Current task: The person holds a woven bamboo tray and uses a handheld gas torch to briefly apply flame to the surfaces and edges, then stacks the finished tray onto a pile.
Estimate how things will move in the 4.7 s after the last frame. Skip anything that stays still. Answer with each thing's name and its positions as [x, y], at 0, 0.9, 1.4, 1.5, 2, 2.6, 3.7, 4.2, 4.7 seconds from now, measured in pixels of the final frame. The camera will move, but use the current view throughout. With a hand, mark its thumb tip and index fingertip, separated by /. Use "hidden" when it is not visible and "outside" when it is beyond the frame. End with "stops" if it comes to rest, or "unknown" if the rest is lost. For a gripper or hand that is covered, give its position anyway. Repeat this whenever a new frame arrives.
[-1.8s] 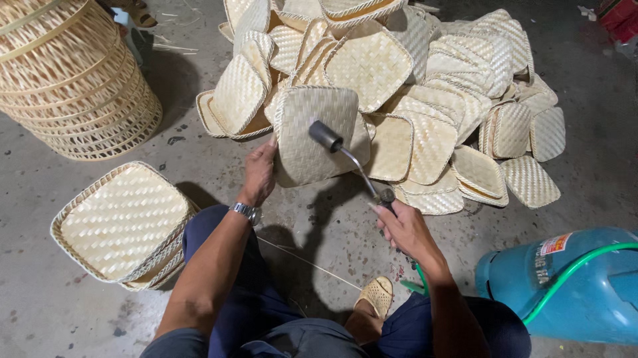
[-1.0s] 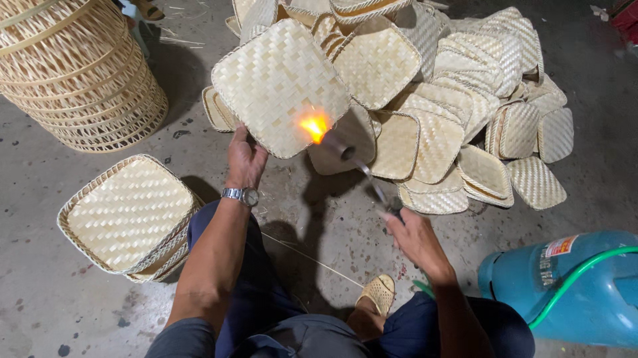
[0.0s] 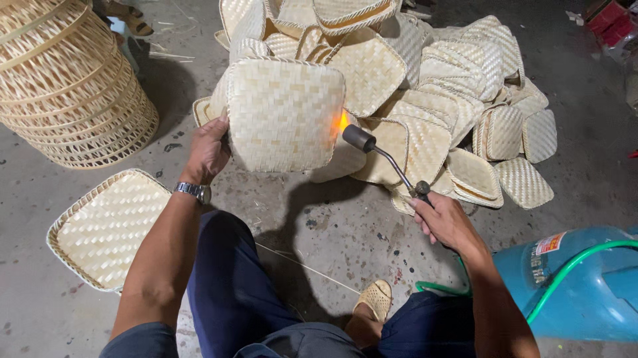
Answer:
handheld gas torch: [401, 174] [362, 182] [398, 179] [400, 164] [410, 160] [394, 155] [412, 157] [413, 161] [422, 171]
square woven bamboo tray: [285, 114] [303, 115] [299, 122] [302, 126] [188, 108] [111, 210] [118, 219] [115, 230] [97, 234]
left hand: [224, 115]/[236, 116] [262, 128]/[274, 120] [247, 127]/[257, 126] [257, 127]/[263, 130] [182, 147]/[178, 140] [139, 252]/[144, 238] [75, 270]/[73, 269] [176, 242]/[144, 213] [193, 234]/[177, 204]
right hand: [411, 200]/[418, 219] [376, 210]/[383, 224] [406, 200]/[409, 216] [405, 186]/[406, 202] [417, 191]/[420, 205] [403, 189]/[409, 203] [422, 194]/[426, 205] [423, 198]/[427, 211] [427, 202]/[429, 216]

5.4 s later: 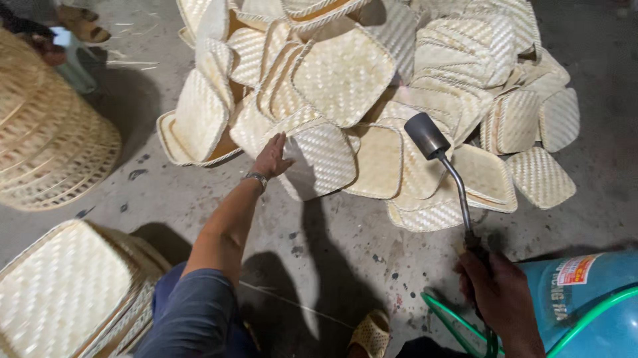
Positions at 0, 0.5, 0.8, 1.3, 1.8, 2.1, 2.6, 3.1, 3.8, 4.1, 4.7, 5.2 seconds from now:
handheld gas torch: [465, 207] [459, 203] [454, 210] [459, 223] [396, 249] [394, 246] [394, 242] [400, 240] [380, 252] [351, 251] [378, 241] [436, 214]
square woven bamboo tray: [318, 160] [325, 184] [329, 228] [318, 242] [253, 220] [236, 213] [229, 191] [223, 179] [206, 163] [240, 171] [250, 170] [281, 192]
small square woven bamboo tray: hidden hidden hidden [360, 261] [375, 312] stops
left hand: [294, 160]/[283, 132] [308, 180]/[293, 180] [322, 232]/[321, 226] [286, 259]/[288, 245] [205, 217]/[209, 198] [175, 214]/[184, 195] [156, 202]/[166, 185] [139, 197]/[153, 185] [139, 192]/[159, 181] [171, 194]/[190, 186] [187, 200]/[195, 184] [211, 223]/[228, 203]
right hand: [467, 258]/[462, 272] [463, 258]/[458, 272] [459, 261]/[455, 273] [460, 268]/[456, 272] [425, 301]/[432, 319] [422, 298]/[432, 316] [420, 294]/[431, 314] [424, 293]/[433, 312] [399, 303]/[412, 322] [373, 295]/[386, 314] [393, 289]/[404, 306] [401, 261]/[405, 249]

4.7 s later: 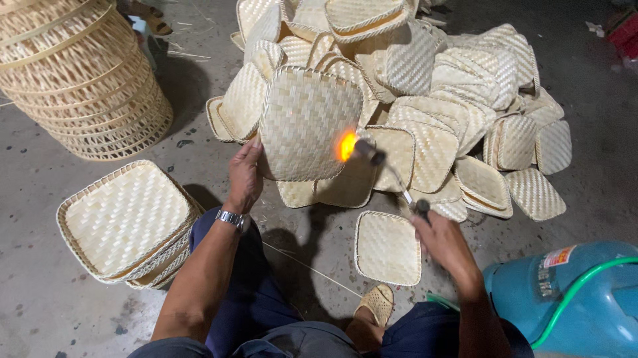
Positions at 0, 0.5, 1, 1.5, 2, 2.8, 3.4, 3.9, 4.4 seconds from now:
handheld gas torch: [400, 184] [445, 167] [449, 163] [452, 156] [393, 184] [420, 183] [417, 192] [395, 196] [408, 178]
square woven bamboo tray: [310, 123] [329, 143] [355, 162] [365, 195] [317, 153] [303, 143] [288, 119] [285, 107] [298, 118]
left hand: [257, 143]/[263, 134] [272, 163]/[283, 152] [305, 196]/[316, 185] [326, 154]/[336, 155] [298, 147]/[300, 140] [238, 123]/[252, 120] [217, 122]/[234, 114] [225, 127]/[240, 115] [238, 130]/[251, 118]
right hand: [409, 217]/[415, 235] [415, 200]/[418, 196] [426, 196]/[423, 189] [436, 197]/[433, 189] [412, 219]/[418, 236] [433, 217]/[439, 236] [435, 227]/[444, 247] [411, 231]/[421, 251] [417, 213]/[422, 230]

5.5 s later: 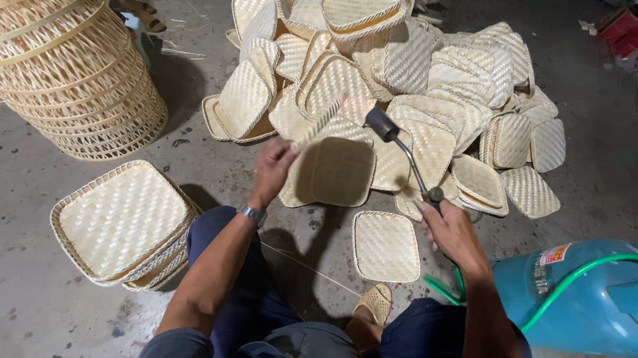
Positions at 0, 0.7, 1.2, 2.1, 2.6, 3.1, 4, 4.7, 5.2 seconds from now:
handheld gas torch: [414, 167] [363, 147] [429, 147] [423, 156] [370, 177] [349, 183] [415, 165] [459, 157] [446, 160]
square woven bamboo tray: [319, 124] [316, 132] [334, 150] [350, 197] [326, 165] [321, 167] [313, 149] [379, 195] [353, 191]
left hand: [293, 148]/[295, 145] [325, 202]/[329, 195] [343, 225]/[353, 211] [306, 212]/[311, 207] [300, 183]/[299, 181] [293, 187]/[292, 183] [292, 187]/[292, 180] [292, 191]/[287, 180] [306, 179]/[309, 178]
right hand: [420, 208]/[422, 225] [372, 179]/[379, 194] [392, 177]/[401, 187] [401, 193]/[410, 197] [375, 210]/[381, 225] [368, 211]/[375, 225] [396, 202]/[398, 210] [431, 195]/[434, 197] [434, 193]/[432, 203]

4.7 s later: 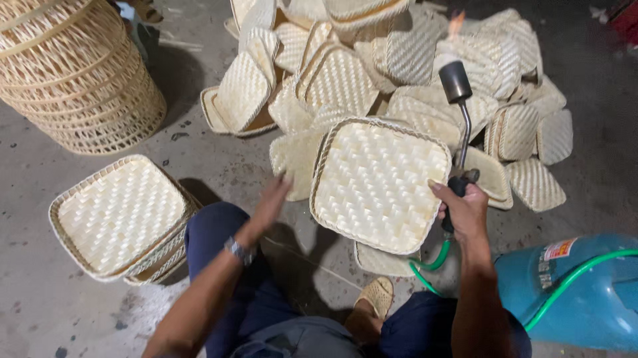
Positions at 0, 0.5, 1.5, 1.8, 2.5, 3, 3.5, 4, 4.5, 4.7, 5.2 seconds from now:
handheld gas torch: [465, 145] [451, 148] [367, 188] [382, 182] [411, 170] [414, 163] [399, 158] [430, 166] [408, 161] [403, 159] [398, 163]
square woven bamboo tray: [381, 185] [354, 180] [307, 102] [288, 89] [301, 107] [309, 127] [325, 133] [199, 90] [79, 186] [96, 191] [109, 192]
left hand: [292, 181]/[287, 170] [307, 168]/[310, 168] [276, 140]/[273, 134] [259, 133]/[253, 124] [258, 130]/[260, 126] [266, 128]/[272, 125] [288, 145]/[290, 142] [164, 131]/[164, 126] [84, 225]/[75, 225] [95, 225]/[101, 230] [113, 219]/[121, 229]
right hand: [435, 185]/[438, 187] [439, 182]/[436, 193] [381, 224]/[394, 236] [391, 217]/[403, 232] [419, 202]/[427, 217] [420, 191]/[427, 210] [406, 189]/[416, 202] [442, 205]/[442, 218] [416, 194]/[422, 205] [410, 191]/[416, 202] [407, 196]/[411, 203]

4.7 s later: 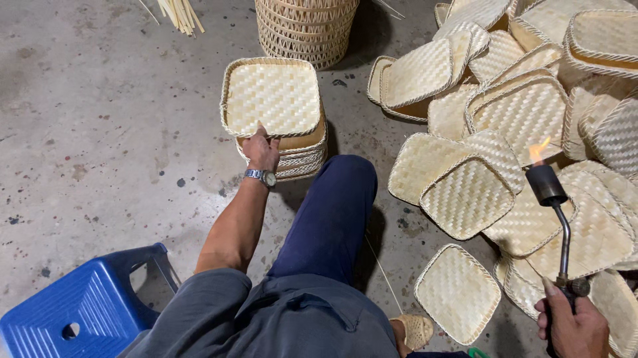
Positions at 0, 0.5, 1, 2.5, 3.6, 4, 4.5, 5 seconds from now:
handheld gas torch: [565, 249] [556, 249] [555, 251] [567, 256] [630, 297] outside [618, 293] [579, 260]
square woven bamboo tray: [271, 97] [280, 104] [278, 111] [275, 116] stops
square woven bamboo tray: [467, 197] [467, 197] [467, 197] [467, 197] [467, 197] [467, 197] [461, 211] [501, 195]
left hand: [257, 122]/[258, 128] [271, 126]/[271, 136] [283, 153]/[268, 138] [331, 160]/[331, 123] [426, 173]/[427, 158] [438, 195]/[433, 179] [432, 200]/[426, 193] [455, 186]/[451, 181]
right hand: [548, 285]/[544, 300] [541, 287]/[538, 296] [540, 292]/[536, 302] [548, 297]/[543, 309] [599, 332]/[583, 339] [618, 347]/[597, 357] [594, 332]/[574, 341] [560, 301]/[548, 311]

